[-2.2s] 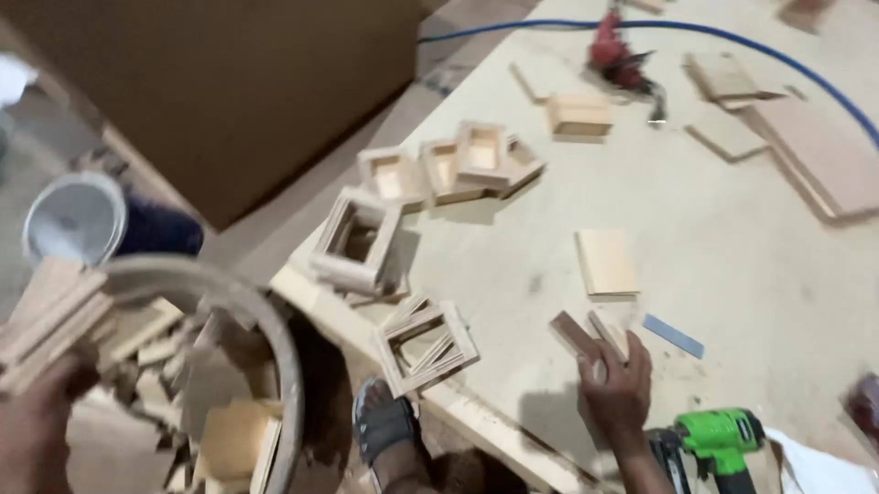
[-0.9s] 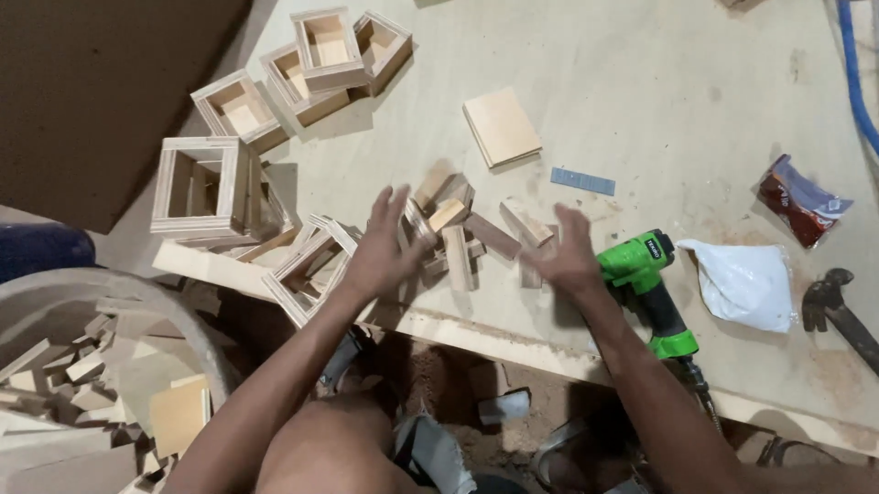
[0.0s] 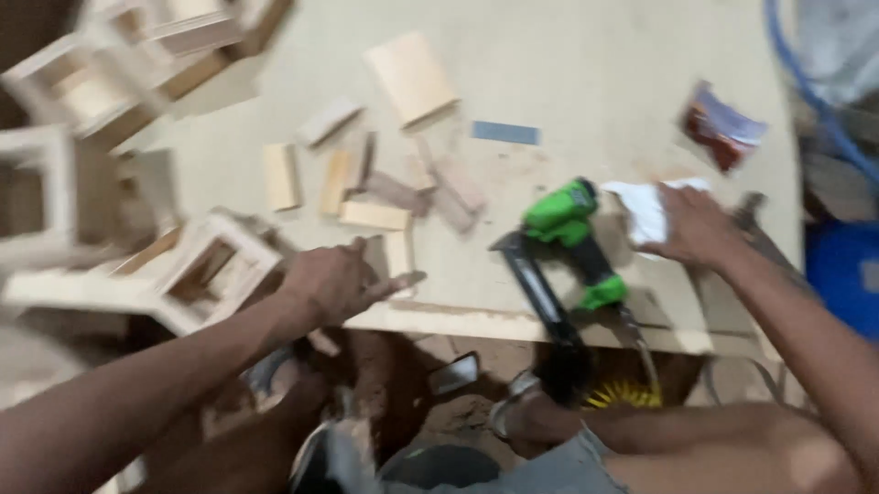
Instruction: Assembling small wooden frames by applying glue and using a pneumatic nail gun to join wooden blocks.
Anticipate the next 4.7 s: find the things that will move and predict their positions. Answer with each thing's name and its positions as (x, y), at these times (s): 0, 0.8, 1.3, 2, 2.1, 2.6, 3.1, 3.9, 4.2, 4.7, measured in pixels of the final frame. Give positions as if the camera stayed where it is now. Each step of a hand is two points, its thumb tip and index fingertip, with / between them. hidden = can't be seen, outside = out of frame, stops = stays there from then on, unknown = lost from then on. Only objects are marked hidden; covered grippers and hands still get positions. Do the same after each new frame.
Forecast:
white glue bag: (648, 213) (657, 260) (596, 309) (745, 242) (722, 244) stops
pale plywood block: (400, 258) (488, 300) (500, 311) (431, 263) (446, 261) (529, 284) (492, 283) (426, 275) (431, 270) (436, 270)
pale yellow plywood block: (375, 215) (375, 215) (375, 215) (375, 215) (375, 215) (382, 222) (382, 246) (379, 267) (404, 253) (412, 262)
left hand: (411, 286)/(365, 257) (510, 337)/(508, 278) (521, 359)/(502, 302) (417, 211)/(472, 252) (419, 217)/(473, 231) (402, 278)/(415, 237) (372, 223)/(402, 230) (380, 284)/(372, 254) (417, 271)/(407, 236) (428, 282)/(428, 244)
right hand: (643, 254)/(659, 201) (631, 263)/(616, 245) (551, 339)/(553, 298) (705, 219)/(711, 214) (669, 220)/(720, 210) (518, 297)/(521, 278) (497, 294)/(482, 253) (423, 289)/(426, 255) (423, 280)/(423, 250) (427, 277)/(426, 249)

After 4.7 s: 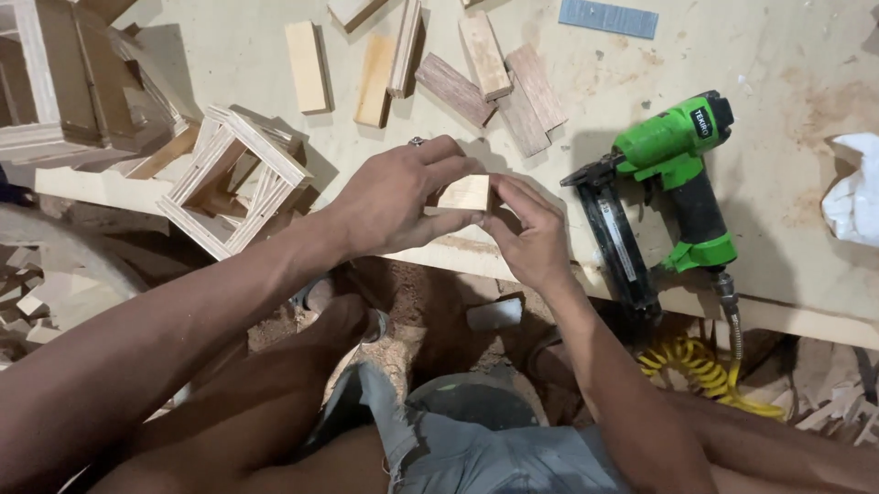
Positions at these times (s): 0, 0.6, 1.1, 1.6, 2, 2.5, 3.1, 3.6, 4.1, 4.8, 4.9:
green pneumatic nail gun: (665, 181) (665, 181) (665, 181) (666, 188) (680, 214) (587, 200) (587, 185) (694, 169) (706, 212) (718, 216) (718, 216)
white glue bag: (854, 195) (854, 195) (854, 195) (854, 195) (854, 195) (854, 195) (854, 195) (854, 195) (854, 195) outside outside
pale plywood block: (492, 203) (491, 207) hidden hidden hidden hidden hidden hidden (497, 188) (487, 174) (487, 174)
pale yellow plywood block: (464, 193) (468, 201) (484, 203) (493, 203) (494, 204) (505, 201) hidden hidden hidden (427, 160) (427, 160)
left hand: (480, 218)/(485, 169) (484, 225)/(489, 177) (487, 226)/(494, 184) (496, 227)/(492, 188) (499, 227)/(502, 181) (499, 214)/(471, 209) (499, 213)/(475, 213) (501, 196)/(528, 157) (472, 164)/(442, 141) (527, 68)/(443, 59) (539, 71)/(449, 57)
right hand: (478, 209)/(481, 174) (479, 215)/(483, 177) (549, 209)/(565, 168) (666, 225)/(687, 181) (693, 295)/(684, 201) (645, 273)/(663, 258) (649, 256)/(658, 225) (709, 232)/(699, 180) (687, 201)/(706, 208) (825, 173)/outside (828, 173)/(852, 140)

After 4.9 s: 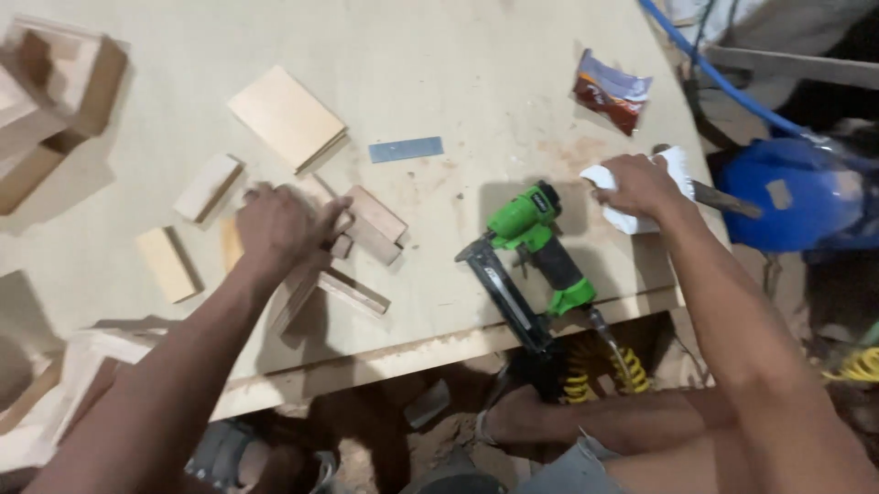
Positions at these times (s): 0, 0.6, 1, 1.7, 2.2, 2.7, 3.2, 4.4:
white glue bag: (639, 192) (590, 272) outside (555, 216) (617, 226) stops
pale plywood block: (353, 291) hidden hidden hidden hidden (352, 312) (310, 260) (284, 354)
beige plywood block: (323, 195) (368, 297) (355, 340) (306, 324) (342, 292) (392, 282) (406, 284) (374, 295)
left hand: (357, 205)/(287, 213) (393, 342)/(384, 329) (354, 391)/(343, 377) (304, 350)/(364, 350) (348, 359)/(380, 330) (271, 339)/(341, 293) (324, 356)/(312, 324) (340, 328)/(266, 291)
right hand: (594, 195)/(597, 169) (559, 230)/(550, 221) (406, 393)/(420, 348) (559, 146)/(568, 156) (445, 245)/(437, 216) (382, 275)/(346, 269) (421, 274)/(374, 271) (376, 320)/(368, 283)

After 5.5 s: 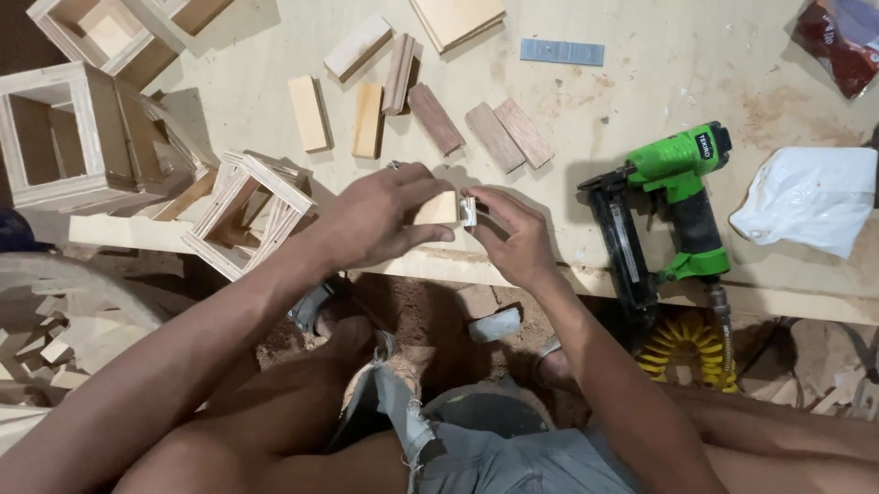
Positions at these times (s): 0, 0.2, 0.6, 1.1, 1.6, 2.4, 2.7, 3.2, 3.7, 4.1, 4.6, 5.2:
green pneumatic nail gun: (665, 203) (665, 203) (665, 203) (665, 203) (665, 203) (665, 203) (665, 203) (665, 203) (680, 214) (603, 207) (520, 189) (495, 177)
pale yellow plywood block: (437, 209) (452, 212) (465, 206) (466, 206) (465, 209) (463, 209) (464, 209) (466, 209) (470, 208) (472, 210) stops
left hand: (447, 235)/(451, 193) (465, 240)/(461, 193) (476, 234)/(470, 188) (476, 225)/(475, 189) (472, 227)/(473, 192) (471, 229)/(474, 192) (476, 226)/(474, 188) (479, 226)/(477, 188) (478, 227)/(464, 207) (480, 229)/(479, 193) (485, 230)/(465, 215) (480, 226)/(464, 221)
right hand: (471, 226)/(468, 196) (471, 225)/(470, 195) (473, 224)/(468, 196) (476, 221)/(467, 189) (478, 221)/(470, 190) (479, 223)/(472, 190) (813, 120)/(846, 78) (727, 176)/(747, 146) (677, 248)/(677, 221) (655, 273)/(637, 245) (587, 233)/(597, 232) (579, 227)/(578, 216)

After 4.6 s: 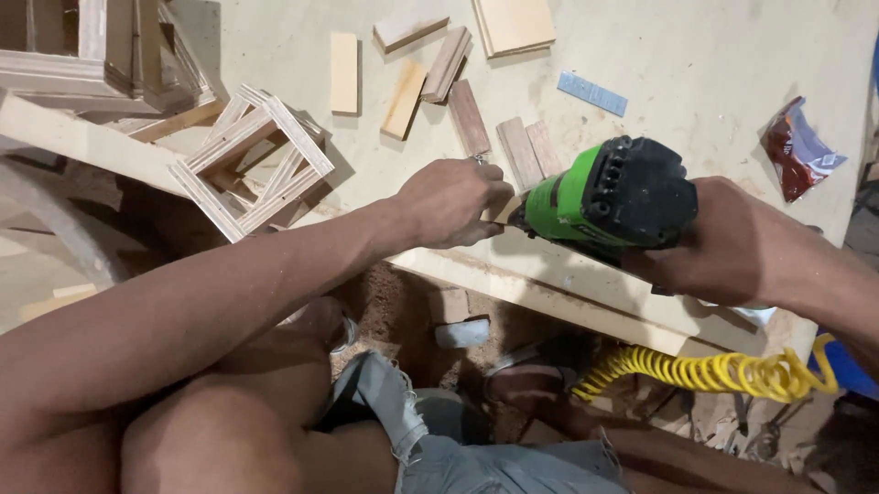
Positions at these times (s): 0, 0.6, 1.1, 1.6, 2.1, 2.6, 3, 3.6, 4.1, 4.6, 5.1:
green pneumatic nail gun: (607, 203) (605, 187) (666, 227) (635, 231) stops
white glue bag: (749, 313) (749, 313) (749, 313) (749, 313) (771, 265) (793, 254) (791, 317) (797, 323) (797, 364) (791, 286) (821, 243)
pale plywood block: hidden hidden (459, 224) (474, 233) (488, 249) (537, 273) (538, 319) (539, 319) (562, 286) (442, 249) (450, 191)
pale yellow plywood block: (505, 210) (503, 212) (424, 202) (449, 210) (478, 220) (511, 230) hidden hidden hidden (467, 211) (483, 207)
beige plywood block: hidden hidden (477, 166) (485, 177) (517, 185) (561, 190) (573, 235) (584, 244) (588, 196) (483, 182) (515, 209)
left hand: (505, 235)/(488, 217) (500, 231)/(486, 222) (447, 143)/(443, 146) (465, 276)/(476, 171) (469, 273)/(510, 177) (522, 297)/(548, 182) (509, 344)/(585, 215) (510, 342)/(595, 219) (521, 310)/(597, 170) (455, 275)/(486, 162) (450, 219)/(466, 192)
right hand: (626, 259)/(630, 260) (620, 251)/(614, 241) (657, 236)/(661, 247) (664, 216)/(673, 214) (735, 311)/(696, 252) (807, 216)/(781, 219) (668, 267)/(662, 263) (649, 283)/(662, 293) (635, 318)/(640, 336) (762, 248)/(758, 252) (553, 207)/(580, 161)

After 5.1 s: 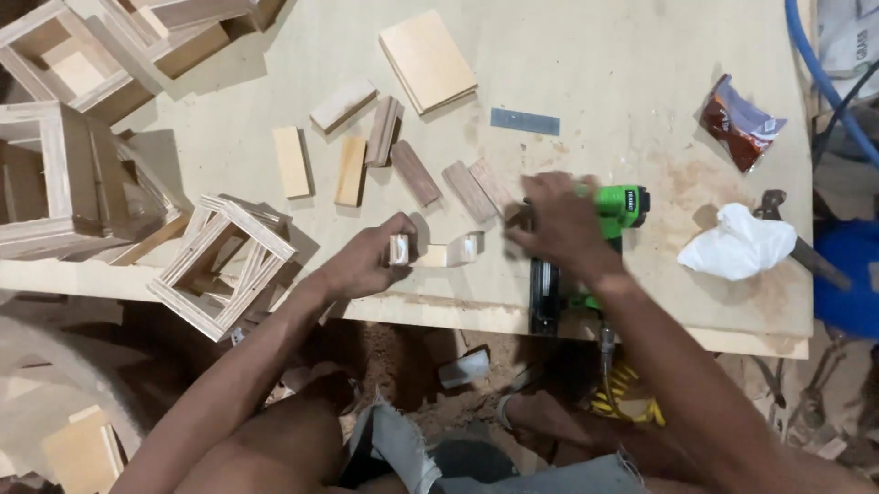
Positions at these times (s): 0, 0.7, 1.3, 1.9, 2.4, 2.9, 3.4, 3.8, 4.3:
beige plywood block: (467, 248) (464, 261) (466, 261) (476, 265) (477, 264) (474, 265) hidden hidden hidden
pinkish plywood block: (493, 188) (486, 222) (460, 246) (472, 258) (469, 257) (467, 258) (463, 259) (460, 262) (454, 265)
left hand: (408, 273)/(416, 244) (437, 208)/(446, 142) (458, 265)/(439, 232) (464, 286)/(440, 254) (466, 285)/(443, 258) (462, 286)/(456, 255) (464, 281)/(463, 246) stops
right hand: (509, 234)/(523, 187) (547, 191)/(508, 222) (448, 288)/(463, 251) (444, 274)/(454, 250) (452, 272)/(464, 269) (454, 271)/(460, 275) (620, 246)/(654, 233) (588, 273)/(601, 272) (600, 324)/(596, 295)

